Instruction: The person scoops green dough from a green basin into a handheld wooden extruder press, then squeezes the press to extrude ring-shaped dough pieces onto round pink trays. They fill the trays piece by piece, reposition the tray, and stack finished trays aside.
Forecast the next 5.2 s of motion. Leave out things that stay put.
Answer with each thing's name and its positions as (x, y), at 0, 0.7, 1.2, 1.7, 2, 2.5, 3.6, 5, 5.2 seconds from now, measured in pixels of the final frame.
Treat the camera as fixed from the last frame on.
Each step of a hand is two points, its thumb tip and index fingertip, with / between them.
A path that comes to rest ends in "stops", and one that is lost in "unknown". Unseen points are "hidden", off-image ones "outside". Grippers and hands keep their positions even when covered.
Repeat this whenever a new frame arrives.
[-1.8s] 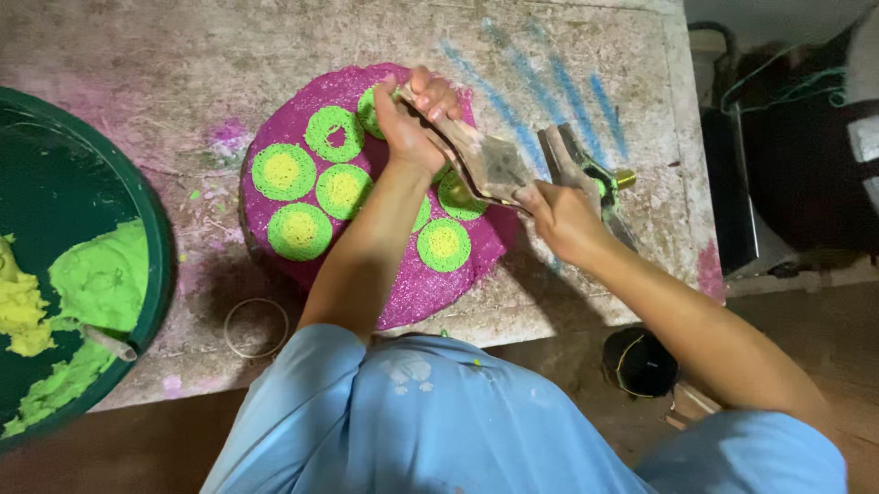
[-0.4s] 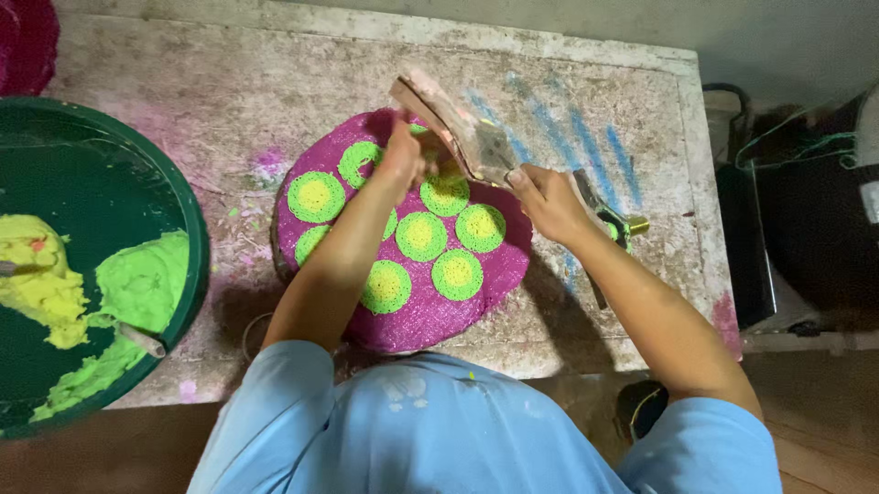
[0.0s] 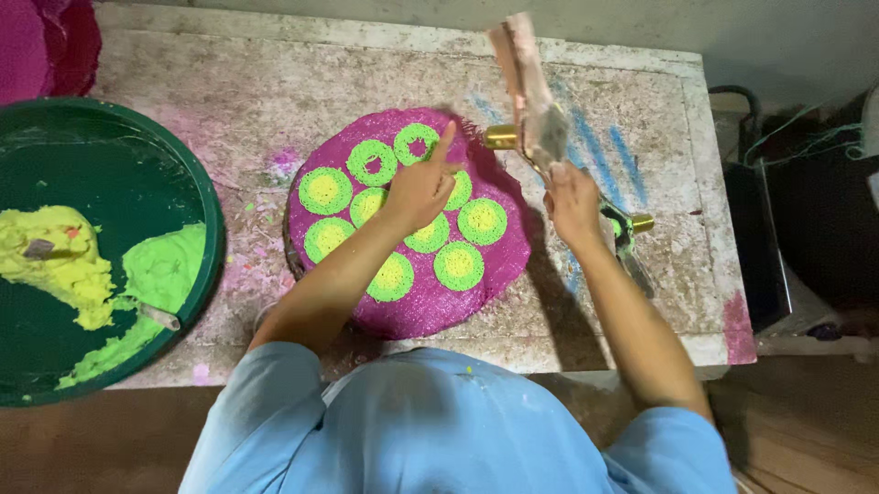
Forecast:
wooden extruder press with brass nozzle and yellow dough: (536, 121) (351, 350) outside outside outside outside outside outside outside
wooden-handled spatula with yellow dough: (41, 250) (41, 250) (41, 250) (31, 250) (25, 251) (15, 251) (35, 258) outside outside
left hand: (452, 173)/(450, 110) (376, 370)/(376, 340) outside outside outside outside outside outside outside
right hand: (556, 154)/(543, 180) (414, 381)/(447, 309) outside/(65, 488) outside outside outside outside/(12, 264) outside outside

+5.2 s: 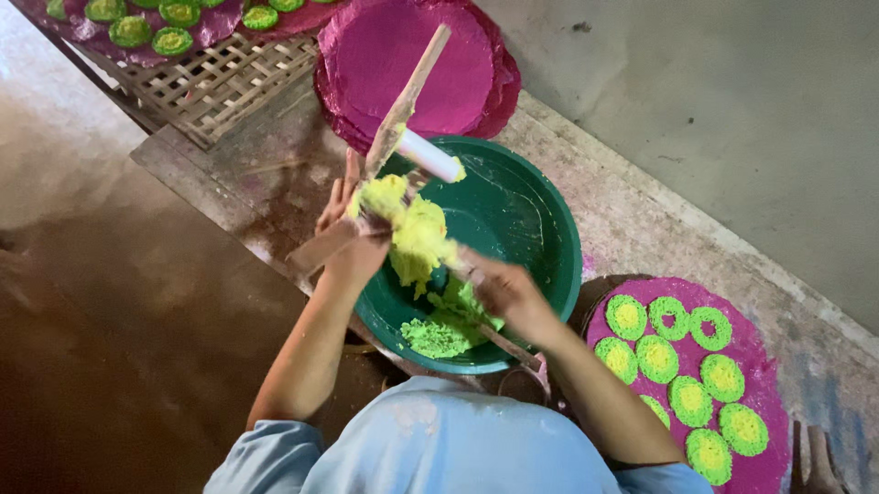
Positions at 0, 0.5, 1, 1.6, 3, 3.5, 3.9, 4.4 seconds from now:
wooden extruder press with brass nozzle and yellow dough: (374, 178) (385, 179) (395, 220) (352, 185) (540, 299) outside outside (822, 423)
wooden-handled spatula with yellow dough: (460, 263) (472, 245) (452, 250) (470, 220) hidden (483, 265) stops
left hand: (402, 206)/(387, 176) (401, 211)/(354, 153) (403, 257)/(400, 209) (380, 213)/(368, 175) (500, 354)/(526, 329) outside/(668, 470) outside (785, 334)/(815, 315)
right hand: (475, 279)/(457, 248) (475, 252)/(460, 225) (509, 273)/(479, 245) (501, 243)/(479, 218) (640, 296)/(601, 198) outside outside (843, 462)/(768, 459)

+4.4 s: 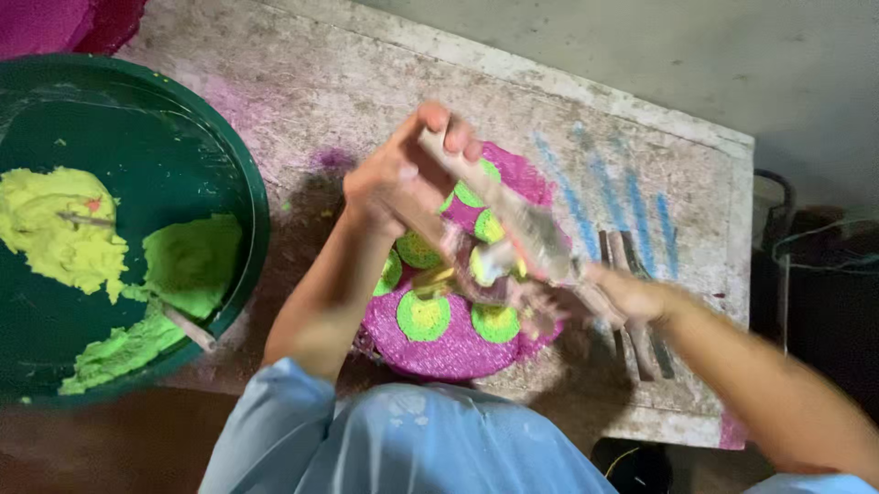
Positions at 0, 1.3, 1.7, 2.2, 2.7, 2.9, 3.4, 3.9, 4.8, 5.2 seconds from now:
wooden extruder press with brass nozzle and yellow dough: (511, 247) (533, 166) (521, 167) (583, 150) (564, 162) (563, 169) (568, 182) stops
round pink sheet with green and yellow dough rings: (453, 274) (453, 274) (453, 274) (453, 274) (453, 274) (453, 274) (450, 262) (457, 252) (544, 250) (699, 232)
left hand: (400, 173)/(432, 131) (439, 49)/(469, 26) (435, 36)/(470, 38) (441, 55)/(472, 43) (333, 257)/(329, 240) (339, 256)/(330, 240) (352, 241)/(339, 241) (365, 234)/(349, 222) (489, 209)/(509, 188) (684, 176)/(716, 155)
right hand: (581, 261)/(540, 281) (590, 191)/(565, 205) (558, 202)/(547, 238) (612, 206)/(570, 206) (551, 191)/(604, 180) (556, 205)/(601, 189) (561, 246)/(569, 241) (572, 232)/(585, 226) (698, 242)/(700, 243) outside

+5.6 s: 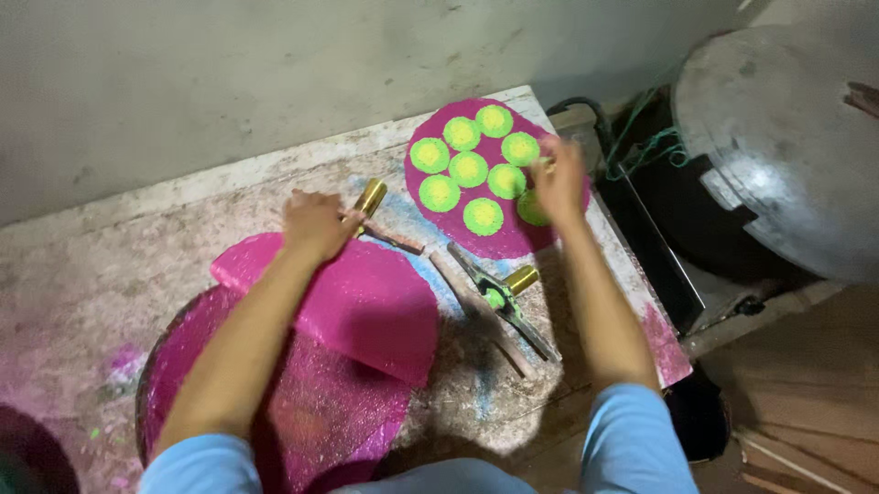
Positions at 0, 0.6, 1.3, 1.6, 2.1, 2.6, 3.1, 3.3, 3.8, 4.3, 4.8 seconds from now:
wooden extruder press with brass nozzle and yellow dough: (371, 222) (371, 222) (371, 222) (340, 213) (344, 170) (260, 405) (217, 419) (238, 402) (207, 422) (223, 356) (317, 278)
round pink sheet with a creased edge: (343, 309) (315, 333) (258, 387) (238, 378) stops
thin white ring: outside outside outside outside (198, 469) (198, 470) (197, 472) (197, 472) (197, 472) (197, 472) (197, 440)
left hand: (371, 211)/(349, 195) (212, 337)/(210, 326) outside/(115, 454) outside (174, 481)/(167, 491) outside/(10, 433) outside/(3, 492) (4, 480)/(31, 461) outside (28, 429)/(77, 392) (238, 459)/(170, 398)
right hand: (523, 148)/(535, 124) (399, 346)/(408, 304) (369, 350)/(364, 334) (350, 268)/(351, 205) (347, 271)/(315, 232) (284, 407)/(325, 439) (217, 450)/(307, 451) (231, 429)/(307, 424) (213, 447)/(279, 443) (223, 406)/(272, 384) (311, 353)/(298, 349)

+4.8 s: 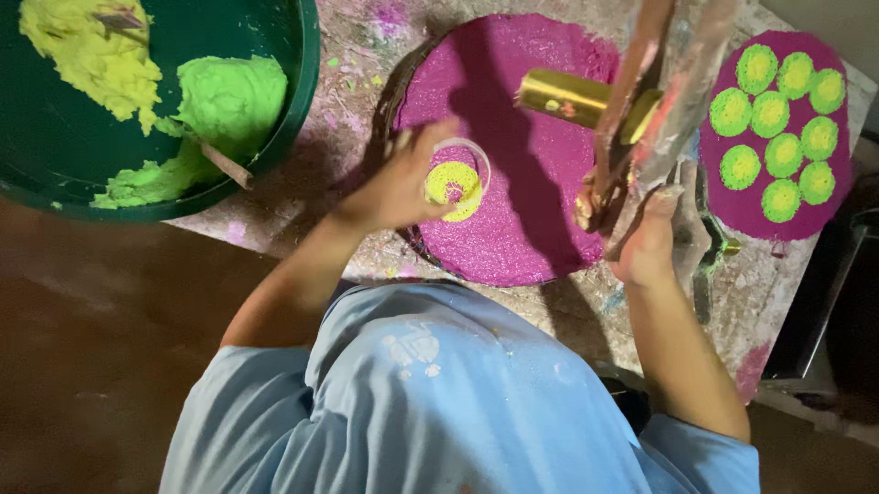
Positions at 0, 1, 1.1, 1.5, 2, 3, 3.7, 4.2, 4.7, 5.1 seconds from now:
wooden extruder press with brass nozzle and yellow dough: (646, 123) (459, 84) (465, 92) (473, 64) (511, 86) (722, 160) (257, 436) outside outside outside
wooden-handled spatula with yellow dough: (119, 21) (119, 21) (119, 21) (119, 21) (119, 21) (119, 21) (119, 21) (119, 21) (113, 53) (109, 77)
thin white ring: (457, 172) (456, 125) (456, 125) (456, 125) (456, 125) (521, 69) (507, 61) stops
left hand: (455, 210)/(454, 118) outside outside/(357, 8) outside outside (554, 130)/(546, 19) (299, 364)/(324, 326) outside outside outside
right hand: (673, 195)/(599, 173) (513, 103)/(525, 155) (516, 111)/(532, 163) (518, 90)/(531, 115) (564, 109)/(576, 147) (671, 223)/(646, 212) (362, 404)/(382, 339) outside (141, 60)/(140, 41) (133, 35)/(119, 3)

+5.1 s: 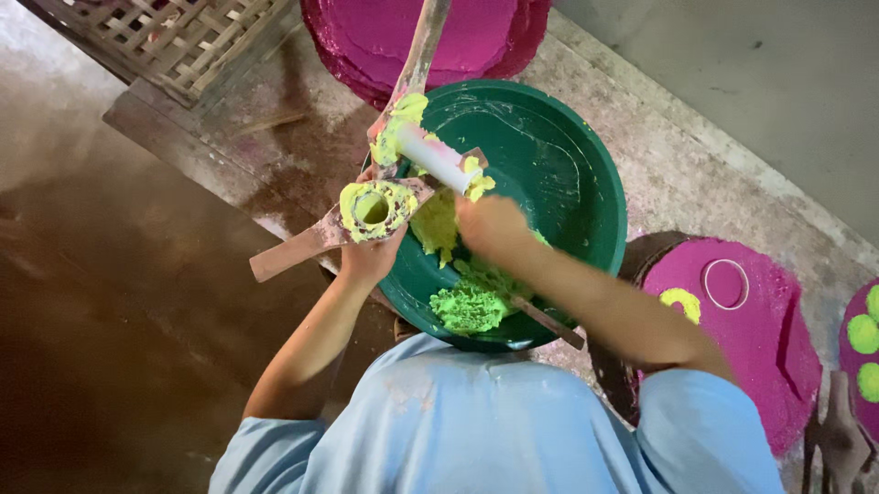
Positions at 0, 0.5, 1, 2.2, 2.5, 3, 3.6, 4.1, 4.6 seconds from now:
wooden extruder press with brass nozzle and yellow dough: (382, 189) (380, 174) (436, 198) (366, 79) (397, 117) (367, 144) (365, 131) (377, 105) (348, 106)
wooden-handled spatula with yellow dough: (476, 251) (459, 266) (494, 222) (447, 169) (479, 160) (453, 172) (484, 144) (465, 146) (481, 88)
left hand: (407, 212)/(391, 175) (406, 193)/(394, 153) (439, 230)/(439, 171) (389, 107)/(367, 50) (404, 134)/(358, 61) (391, 171)/(395, 124) (401, 147)/(390, 102) (407, 127)/(397, 89) (335, 156)/(344, 145)
right hand: (474, 218)/(468, 196) (476, 275)/(481, 274) (517, 246)/(515, 226) (454, 179)/(445, 152) (491, 170)/(481, 161) (541, 196)/(529, 181) (514, 175)/(507, 156) (477, 173)/(467, 139) (503, 118)/(492, 70)

